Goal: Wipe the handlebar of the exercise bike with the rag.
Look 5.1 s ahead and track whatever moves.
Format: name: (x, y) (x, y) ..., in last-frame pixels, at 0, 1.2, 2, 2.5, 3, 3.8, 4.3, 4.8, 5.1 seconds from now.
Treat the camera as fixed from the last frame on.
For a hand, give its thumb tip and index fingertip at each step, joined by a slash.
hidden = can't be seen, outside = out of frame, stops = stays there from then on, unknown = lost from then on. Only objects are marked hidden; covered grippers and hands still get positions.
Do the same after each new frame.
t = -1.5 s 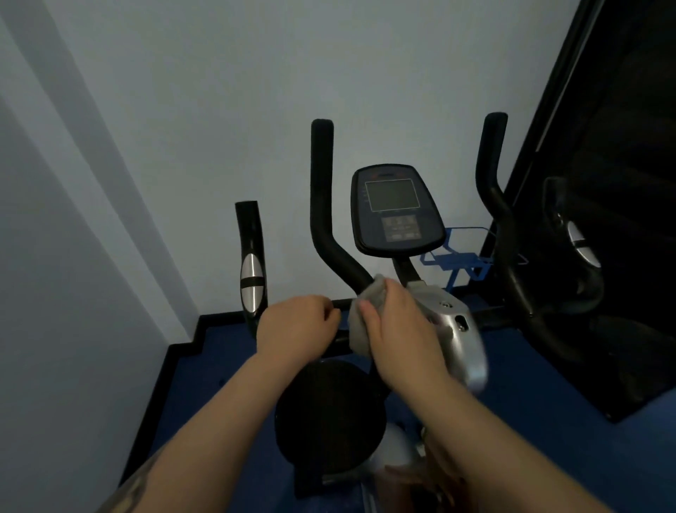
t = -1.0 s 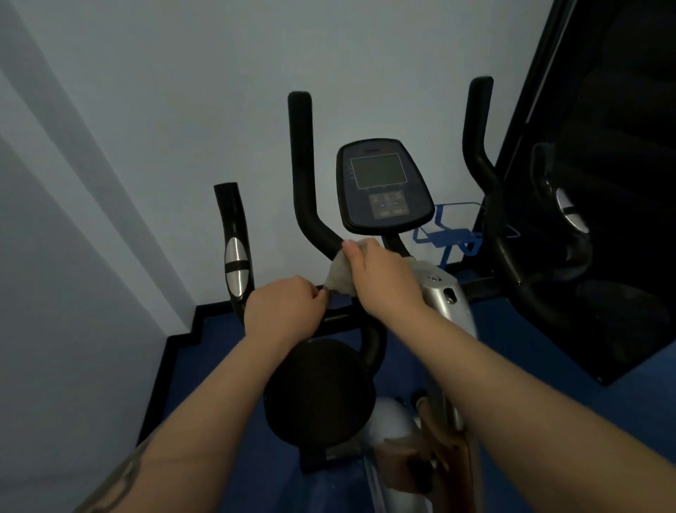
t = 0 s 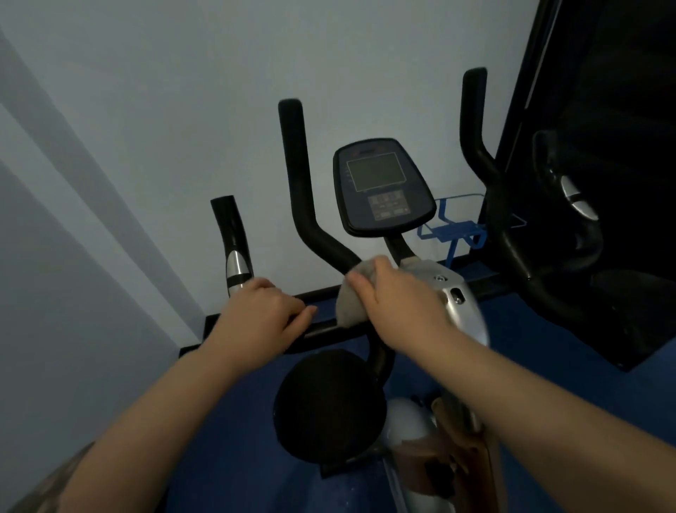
gray rag: (355, 294) (488, 299) (416, 292) (367, 195) (381, 198) (367, 183) (371, 193) (390, 188) (388, 205)
left hand: (313, 300)/(291, 326) (357, 282)/(358, 293) (353, 236)/(346, 213) (351, 219)/(321, 240) (348, 215)/(328, 242) (345, 219)/(330, 242) stops
right hand: (350, 270)/(366, 274) (501, 292)/(523, 260) (400, 272)/(403, 272) (365, 174)/(366, 167) (358, 200)/(358, 168) (345, 186)/(346, 156) (357, 197)/(350, 167) (378, 184)/(381, 156) (376, 208)/(372, 177)

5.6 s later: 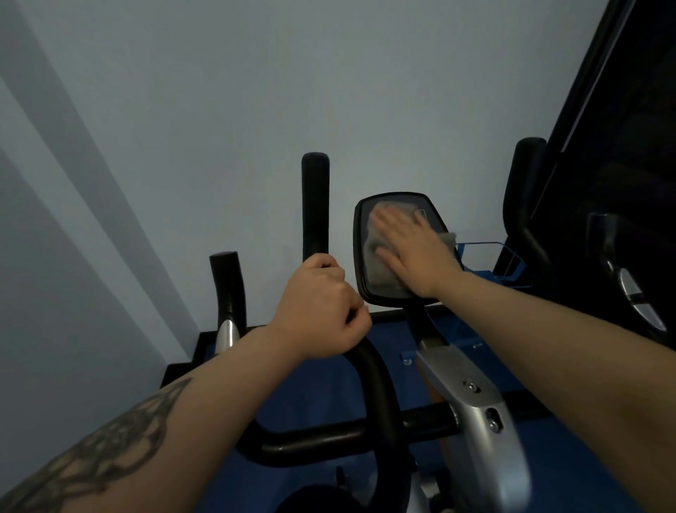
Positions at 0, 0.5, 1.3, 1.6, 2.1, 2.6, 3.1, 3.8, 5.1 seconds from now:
gray rag: (397, 252) (403, 225) (349, 355) (348, 355) (374, 411) outside outside outside outside
left hand: (361, 295)/(341, 321) (360, 294)/(338, 320) (322, 421)/(329, 389) (292, 450)/(314, 438) (284, 470)/(309, 480) (282, 469)/(309, 477) (271, 476)/(300, 474) (269, 479)/(299, 477) (268, 476)/(293, 474)
right hand: (380, 247)/(376, 213) (396, 216)/(408, 189) (354, 350)/(359, 326) (346, 346)/(355, 323) (374, 445)/(376, 373) outside/(409, 476) outside/(362, 466) outside/(353, 461) (350, 491)/(334, 435)

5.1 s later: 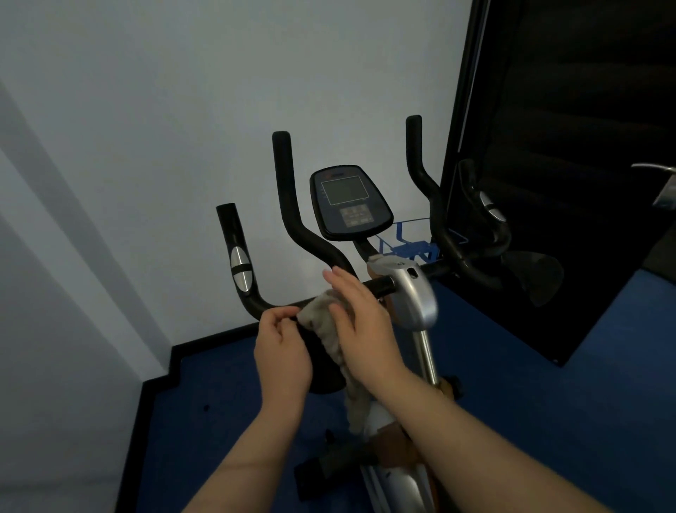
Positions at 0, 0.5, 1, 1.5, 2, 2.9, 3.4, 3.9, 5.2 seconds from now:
gray rag: (328, 333) (333, 340) (338, 341) (342, 375) (341, 374) (328, 345) (327, 346) (348, 359) (349, 293)
left hand: (284, 319)/(300, 311) (281, 320)/(298, 311) (283, 318)/(298, 310) (283, 320)/(300, 312) (281, 321)/(297, 312) (276, 330)/(288, 315) (276, 329)/(292, 316) (276, 329)/(291, 316) (329, 262)/(319, 263)
right hand: (334, 302)/(320, 276) (334, 322)/(331, 301) (347, 308)/(337, 302) (321, 316)/(315, 289) (320, 300)/(312, 297) (326, 321)/(318, 310) (332, 323)/(324, 311) (316, 301)/(309, 299) (342, 260)/(339, 229)

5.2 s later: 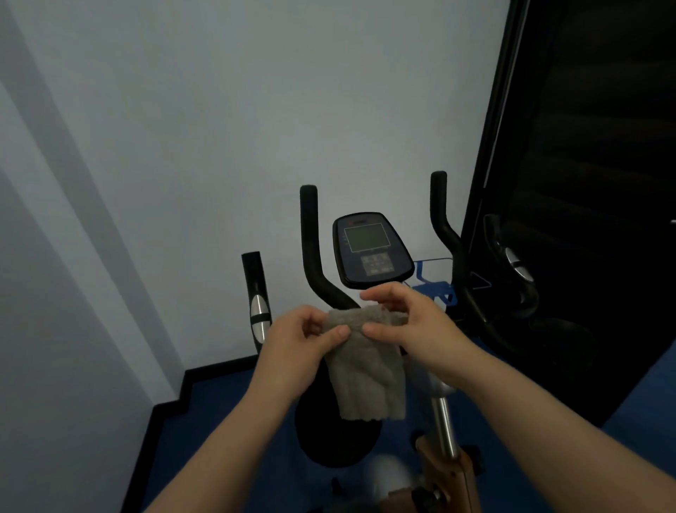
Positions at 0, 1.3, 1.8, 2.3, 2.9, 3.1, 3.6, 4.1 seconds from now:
gray rag: (367, 362) (364, 330) (338, 324) (332, 320) (338, 314) (319, 350) (311, 358) (306, 359)
left hand: (348, 327)/(338, 326) (353, 303)/(342, 304) (296, 306)/(303, 306) (293, 295)/(295, 296) (271, 309)/(269, 278) (267, 302)/(264, 277) (266, 303)/(268, 285) (266, 303)/(247, 290)
right hand: (361, 326)/(359, 294) (376, 284)/(375, 270) (335, 302)/(346, 301) (329, 297)/(335, 288) (336, 303)/(333, 277) (310, 346)/(314, 339) (310, 363)/(302, 347) (310, 383)/(302, 348)

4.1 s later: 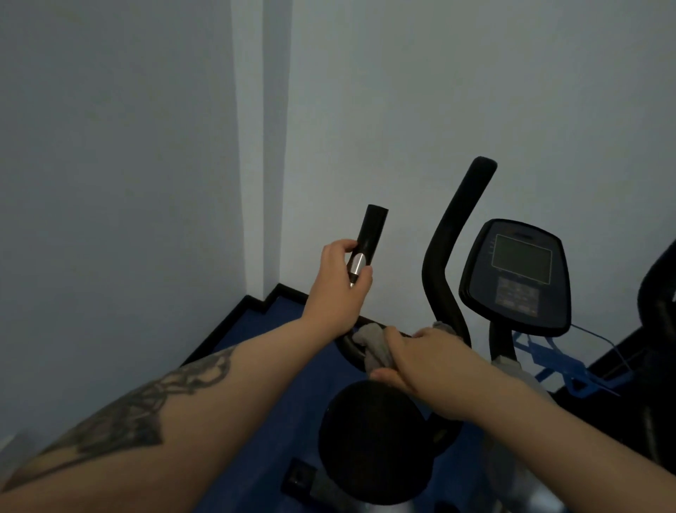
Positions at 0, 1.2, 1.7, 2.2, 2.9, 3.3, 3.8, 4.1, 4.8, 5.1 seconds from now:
gray rag: (375, 347) (362, 350) (356, 348) (361, 343) (358, 343) (356, 342) (364, 344) (357, 342) (358, 345) (367, 350)
left hand: (368, 265)/(357, 242) (367, 256)/(362, 252) (361, 255)/(363, 255) (361, 252)/(362, 253) (367, 260)/(361, 261) (367, 260)/(361, 275) stops
right hand: (366, 375)/(378, 333) (348, 357)/(351, 346) (345, 351)/(331, 337) (349, 359)/(365, 343) (338, 355)/(361, 343) (336, 351)/(358, 339) (354, 354)/(365, 345) (342, 349)/(359, 344) (336, 353)/(351, 338) (347, 366)/(359, 356)

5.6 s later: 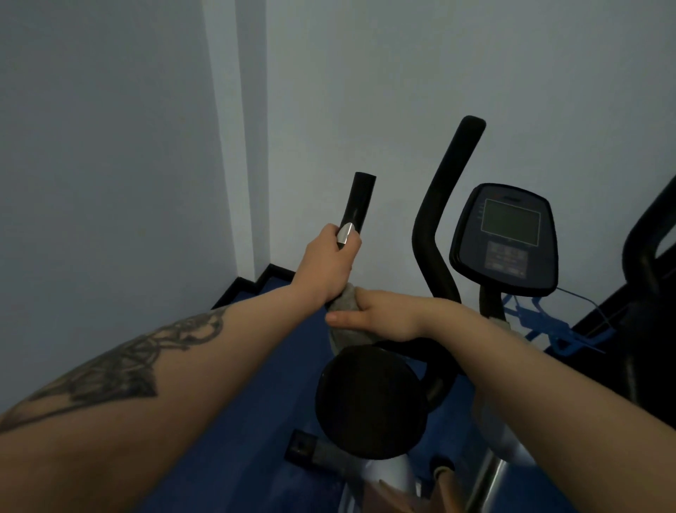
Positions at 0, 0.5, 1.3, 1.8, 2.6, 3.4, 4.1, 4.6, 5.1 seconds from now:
gray rag: (348, 320) (355, 312) (354, 310) (349, 310) (347, 326) (345, 329) (341, 315) (333, 312) (348, 318)
left hand: (353, 228)/(350, 244) (352, 225)/(347, 242) (351, 226)/(346, 248) (350, 225)/(346, 249) (351, 227)/(347, 248) (352, 225)/(347, 243) (354, 231)/(353, 245) (375, 225)/(362, 227) (370, 221)/(361, 226)
right hand: (320, 316)/(332, 321) (341, 325)/(358, 316) (351, 336)/(359, 310) (337, 332)/(355, 305) (323, 330)/(339, 307) (319, 315)/(338, 327) (319, 309)/(333, 308) (315, 278)/(326, 297) (326, 310)/(348, 306)

